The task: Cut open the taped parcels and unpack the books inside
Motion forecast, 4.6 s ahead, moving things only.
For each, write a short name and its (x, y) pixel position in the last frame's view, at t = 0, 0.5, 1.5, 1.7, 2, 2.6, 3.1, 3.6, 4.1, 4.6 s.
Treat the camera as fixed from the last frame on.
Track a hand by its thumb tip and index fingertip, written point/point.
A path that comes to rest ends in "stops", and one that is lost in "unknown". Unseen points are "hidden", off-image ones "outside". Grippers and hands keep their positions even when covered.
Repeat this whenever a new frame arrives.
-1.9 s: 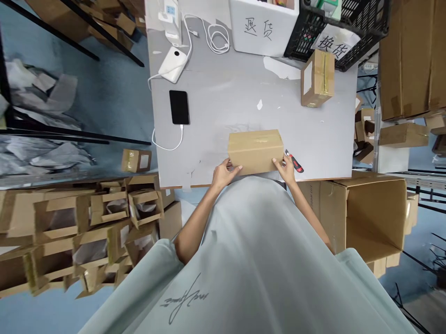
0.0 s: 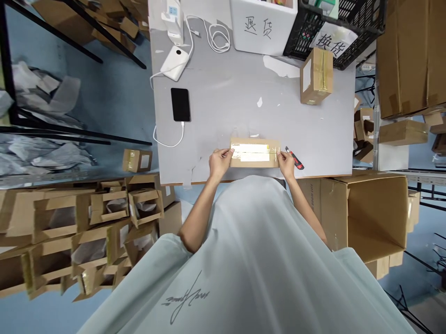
long taped cardboard parcel: (255, 153) (254, 157) (254, 144) (254, 146) (254, 146) (255, 145) (255, 147) (263, 149) (264, 146) (252, 146)
left hand: (232, 150)/(231, 151) (224, 157)/(227, 156) (234, 151)/(235, 149) (233, 153)/(233, 150) (229, 151)/(233, 155) (222, 138)/(233, 140) (224, 143)/(230, 146) (232, 143)/(236, 150) (246, 148)/(244, 143) (231, 141)/(231, 139)
right hand: (277, 150)/(275, 156) (283, 159)/(279, 157) (275, 150)/(272, 148) (274, 153)/(273, 149) (275, 158)/(272, 155) (281, 145)/(278, 140) (275, 153)/(276, 144) (271, 151)/(281, 145) (275, 146)/(278, 139) (270, 145)/(266, 140)

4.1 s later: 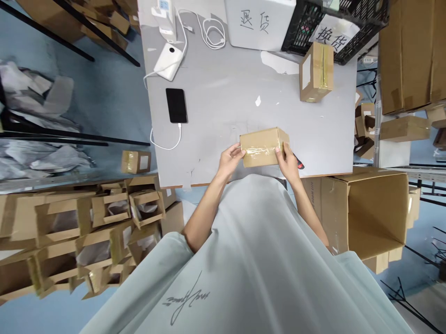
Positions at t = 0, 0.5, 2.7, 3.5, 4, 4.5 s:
long taped cardboard parcel: (263, 148) (251, 147) (253, 131) (258, 141) (257, 129) (255, 140)
left hand: (246, 149)/(243, 143) (230, 143)/(230, 140) (228, 127)/(233, 126) (238, 140)/(236, 136) (231, 122)/(241, 125) (239, 147)/(240, 146)
right hand: (275, 148)/(278, 139) (269, 147)/(265, 141) (277, 134)/(271, 132) (274, 140)/(274, 135) (278, 126)/(273, 130) (265, 152)/(268, 144)

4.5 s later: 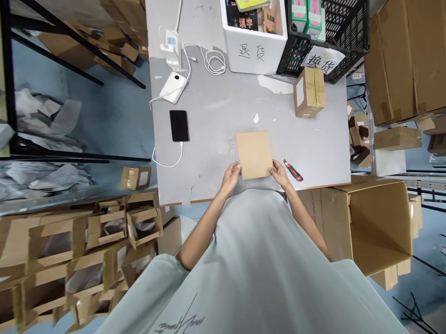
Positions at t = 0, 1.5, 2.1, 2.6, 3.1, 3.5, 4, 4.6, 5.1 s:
long taped cardboard parcel: (254, 155) (250, 160) (251, 163) (268, 161) (276, 160) (265, 162) (257, 163) (260, 162) (260, 163)
left hand: (239, 163)/(240, 161) (223, 159)/(231, 166) (232, 167)/(233, 168) (269, 181)/(265, 168) (288, 190)/(289, 174) (252, 168)/(248, 162) (237, 174)/(235, 162) (239, 171)/(237, 162) (252, 175)/(239, 153)
right hand: (265, 166)/(267, 158) (279, 161)/(275, 157) (273, 168)/(274, 166) (291, 163)/(292, 159) (299, 161)/(294, 160) (287, 161)/(289, 159) (270, 166)/(276, 163) (281, 161)/(281, 158) (291, 170)/(291, 166)

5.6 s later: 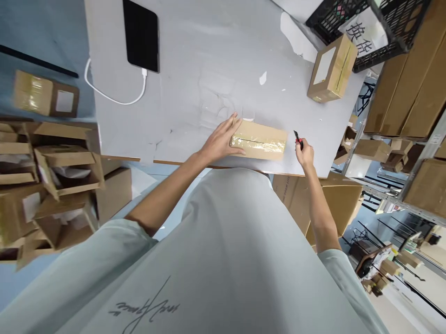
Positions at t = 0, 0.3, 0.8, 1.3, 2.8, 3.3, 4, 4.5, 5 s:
red and black utility knife: (274, 145) (266, 139) (251, 141) (248, 140) hidden (331, 103) (328, 99) (310, 137) (288, 150)
taped cardboard parcel with white side label: (332, 70) (332, 70) (332, 70) (332, 70) (332, 70) (329, 75) (336, 78) (339, 75) (339, 75)
left hand: (247, 154)/(242, 118) (247, 155)/(244, 119) (247, 154)/(245, 120) (247, 154)/(246, 120) (312, 98)/(302, 82) (311, 93)/(309, 84) (321, 99)/(323, 87) (254, 130)/(232, 108) (252, 149)/(238, 117)

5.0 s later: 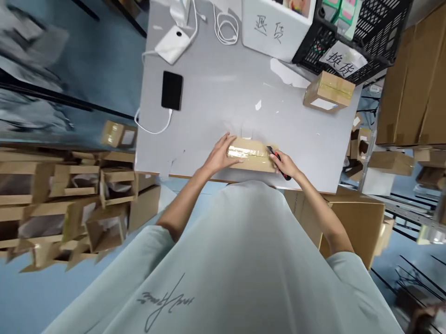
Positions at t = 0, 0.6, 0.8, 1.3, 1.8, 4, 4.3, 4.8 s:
long taped cardboard parcel: (252, 155) (253, 155) (255, 154) (254, 153) (254, 152) (269, 159) stops
red and black utility knife: (278, 161) (243, 154) (243, 154) (241, 152) hidden (296, 157) (288, 158) (262, 166)
left hand: (244, 162)/(235, 136) (240, 164)/(238, 141) (240, 165)/(238, 140) (241, 164)/(238, 140) (239, 162)/(235, 138) (249, 153)/(248, 151) (245, 145)/(246, 144) (249, 149)/(249, 144)
right hand: (268, 154)/(272, 160) (238, 157)/(246, 155) (238, 156)/(246, 154) (239, 155)/(245, 151) unknown

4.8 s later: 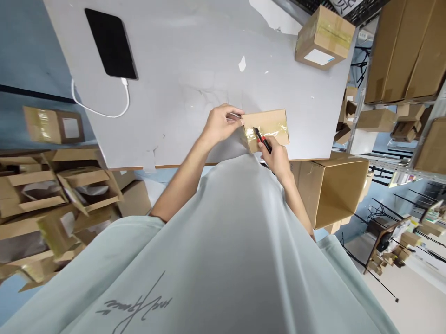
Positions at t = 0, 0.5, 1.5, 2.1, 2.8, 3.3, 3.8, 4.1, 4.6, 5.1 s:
red and black utility knife: (263, 140) (256, 139) (249, 137) (248, 142) (290, 150) (289, 135) (288, 131) (287, 132) (285, 131) (287, 145)
left hand: (245, 122)/(244, 116) (246, 121)/(244, 116) (246, 120)/(244, 116) (241, 121)/(244, 116) (261, 126)/(262, 117) (278, 136)/(279, 128) stops
right hand: (259, 141)/(258, 141) (252, 140)/(250, 138) (250, 142)/(252, 140) (254, 149)/(253, 149) (290, 151)/(287, 150) (290, 137)/(285, 133) (289, 133)/(283, 130) (288, 134)/(283, 130) (287, 137)/(284, 132) (291, 151)/(287, 149)

